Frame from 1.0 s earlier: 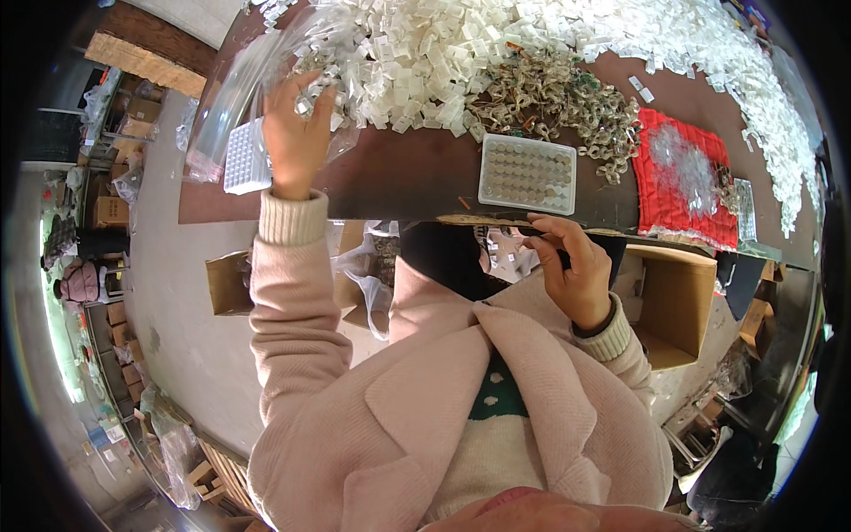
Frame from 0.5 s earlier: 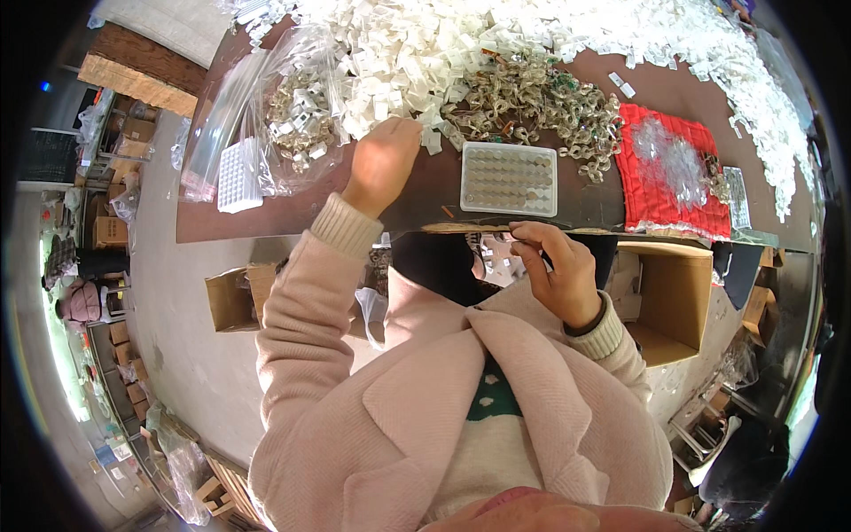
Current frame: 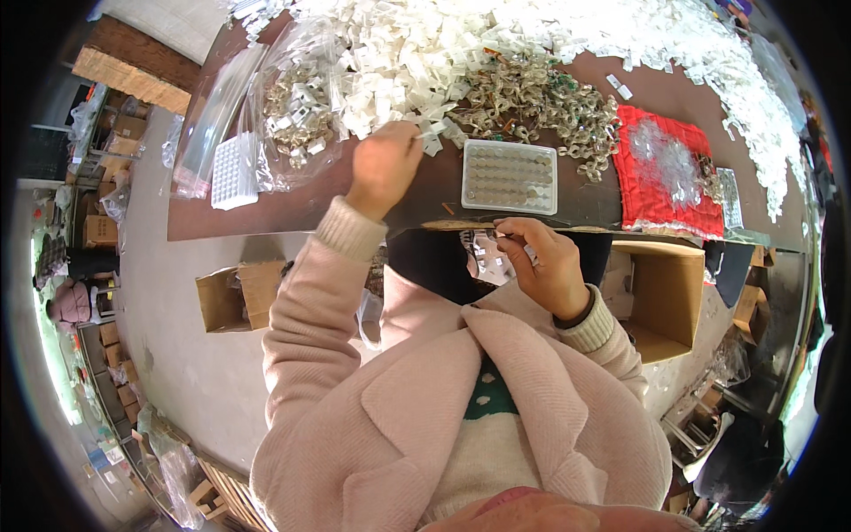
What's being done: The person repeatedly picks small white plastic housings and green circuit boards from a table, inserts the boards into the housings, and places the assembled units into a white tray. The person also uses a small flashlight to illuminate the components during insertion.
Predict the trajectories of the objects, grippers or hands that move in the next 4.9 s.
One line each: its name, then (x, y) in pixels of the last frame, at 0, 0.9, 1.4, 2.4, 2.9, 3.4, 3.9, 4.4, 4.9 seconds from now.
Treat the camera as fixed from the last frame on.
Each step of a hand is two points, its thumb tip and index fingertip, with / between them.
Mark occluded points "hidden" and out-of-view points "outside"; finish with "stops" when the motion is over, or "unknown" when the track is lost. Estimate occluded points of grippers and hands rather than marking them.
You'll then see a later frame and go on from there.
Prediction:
white hinged plastic housing: hidden (422, 200) (417, 204) (463, 258) (449, 214) (455, 219) (447, 211) (444, 200) (441, 201)
small green circuit board with beige attachment: hidden hidden hidden hidden (475, 231) (472, 232) (461, 230) (456, 221) (452, 218)
left hand: (419, 140)/(415, 129) (433, 207)/(432, 188) (427, 214)/(427, 196) (483, 273)/(481, 242) (458, 235)/(452, 203) (462, 238)/(454, 218) (453, 235)/(438, 219) (451, 227)/(439, 210) (448, 227)/(432, 215)
right hand: (504, 242)/(505, 227) (461, 138)/(476, 131) (476, 109)/(489, 106) (495, 238)/(489, 220) (493, 232)/(486, 217) (485, 242)/(480, 225) (479, 242)/(470, 223) (470, 240)/(466, 217) (471, 236)/(475, 219)

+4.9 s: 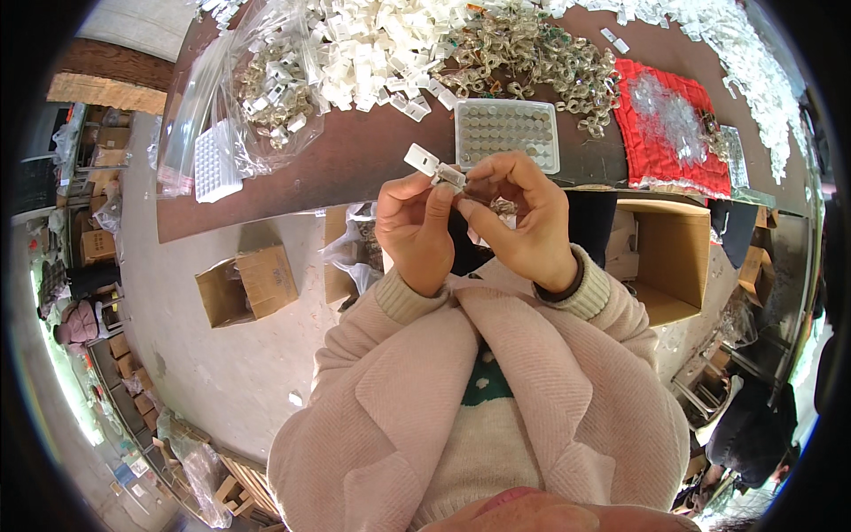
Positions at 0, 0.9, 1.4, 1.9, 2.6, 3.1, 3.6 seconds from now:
white hinged plastic housing: (433, 166) (409, 160) (449, 167) (473, 167) (471, 170) (451, 171) (444, 169)
small green circuit board with beige attachment: (447, 184) (428, 182) (457, 188) (479, 188) (477, 192) (459, 190) (450, 188)
left hand: (444, 193)/(424, 182) (405, 185)/(405, 174) (434, 189)/(438, 176) (457, 187)/(460, 172) (458, 190)/(462, 179) (438, 187)/(442, 180) (429, 184)/(436, 177)
right hand: (469, 202)/(472, 183) (517, 173)/(517, 156) (538, 157)/(532, 141) (522, 184)/(514, 161) (494, 183)/(485, 172) (482, 185)/(469, 163) (485, 167)/(472, 154)

